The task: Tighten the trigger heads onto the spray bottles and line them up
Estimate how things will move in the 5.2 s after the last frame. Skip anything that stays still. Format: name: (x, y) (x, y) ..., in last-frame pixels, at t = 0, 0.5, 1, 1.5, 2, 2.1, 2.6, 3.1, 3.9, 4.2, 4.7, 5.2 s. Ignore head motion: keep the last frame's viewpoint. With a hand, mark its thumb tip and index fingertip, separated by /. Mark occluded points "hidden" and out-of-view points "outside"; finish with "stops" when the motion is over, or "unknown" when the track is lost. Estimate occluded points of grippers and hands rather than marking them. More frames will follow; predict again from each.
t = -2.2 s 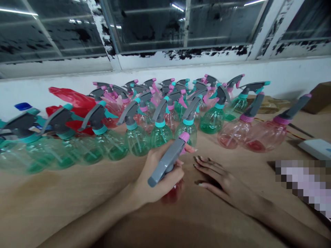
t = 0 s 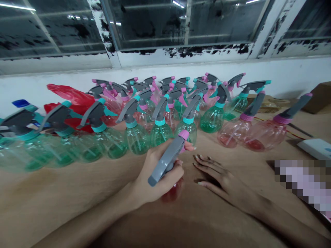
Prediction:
left hand: (177, 166)/(190, 156) (179, 164)/(188, 165) (179, 163)/(189, 157) (179, 164)/(192, 151) (179, 163)/(191, 154) (179, 163)/(190, 155) (179, 162)/(190, 154) (182, 161)/(192, 150) (182, 170)/(193, 166) (181, 168)/(196, 156) (183, 166)/(192, 162) (183, 164)/(191, 162)

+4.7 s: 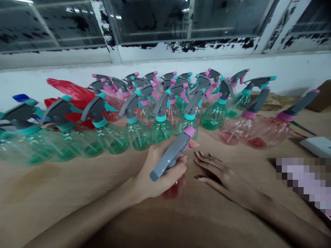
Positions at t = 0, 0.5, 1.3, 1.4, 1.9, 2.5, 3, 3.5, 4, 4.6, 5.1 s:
left hand: (183, 161)/(193, 157) (184, 159)/(192, 157) (180, 162)/(197, 149) (180, 160)/(195, 153) (179, 162)/(190, 158) (179, 157)/(191, 144) (180, 156)/(192, 145) (180, 156)/(190, 146) (179, 161)/(192, 153) (180, 158)/(194, 152) (183, 157)/(191, 151)

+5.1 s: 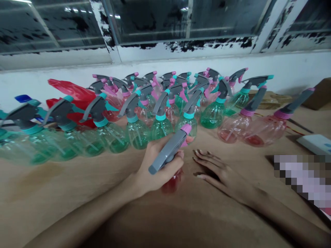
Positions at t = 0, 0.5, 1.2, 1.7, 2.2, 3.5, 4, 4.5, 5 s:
pink spray bottle with grey trigger head: (171, 163) (175, 165) (233, 160) (224, 135) (212, 121) stops
pink spray bottle with grey trigger head: (239, 121) (239, 121) (239, 121) (239, 121) (239, 121) (237, 117) (241, 142) (209, 167) (180, 168)
left hand: (181, 154)/(190, 148) (183, 152)/(186, 153) (263, 150)/(263, 141) (215, 165)/(215, 144) (213, 194)/(215, 171) (211, 189)/(220, 168) (224, 170)/(225, 149) (238, 165)/(234, 138) (189, 161)/(209, 151)
right hand: (201, 176)/(194, 158) (200, 181)/(194, 156) (218, 182)/(219, 159) (216, 148)/(220, 130) (204, 129)/(215, 114) (232, 119)/(244, 108) (234, 150)/(246, 139) (191, 183)/(197, 168) (182, 220)/(182, 161)

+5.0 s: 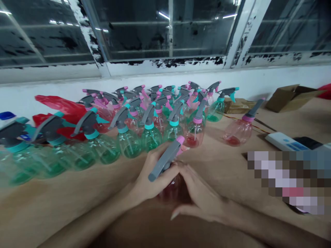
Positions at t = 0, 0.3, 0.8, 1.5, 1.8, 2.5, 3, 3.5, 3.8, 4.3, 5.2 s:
left hand: (174, 164)/(189, 154) (172, 166)/(185, 159) (175, 168)/(188, 154) (174, 167)/(186, 165) (174, 166)/(178, 166) (175, 166)/(179, 164) (175, 167)/(180, 164) (176, 166)/(181, 162) (176, 165)/(181, 162) (176, 165)/(182, 160) (175, 167)/(184, 164)
right hand: (172, 220)/(171, 165) (188, 193)/(183, 160) (188, 190)/(183, 161) stops

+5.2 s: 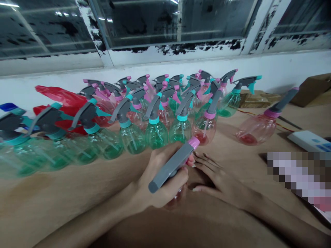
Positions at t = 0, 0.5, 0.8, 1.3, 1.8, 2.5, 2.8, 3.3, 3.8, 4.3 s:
left hand: (184, 169)/(196, 168) (184, 167)/(192, 162) (185, 167)/(199, 153) (187, 165)/(197, 157) (184, 165)/(194, 158) (185, 168)/(191, 168) (183, 170)/(195, 168) (183, 168)/(188, 167) stops

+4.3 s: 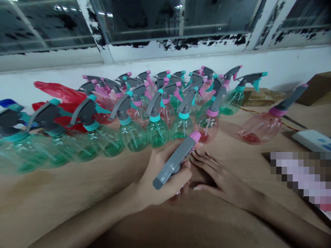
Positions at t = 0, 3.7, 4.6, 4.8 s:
left hand: (184, 167)/(191, 165) (186, 162)/(192, 157) (181, 167)/(196, 161) (182, 168)/(200, 156)

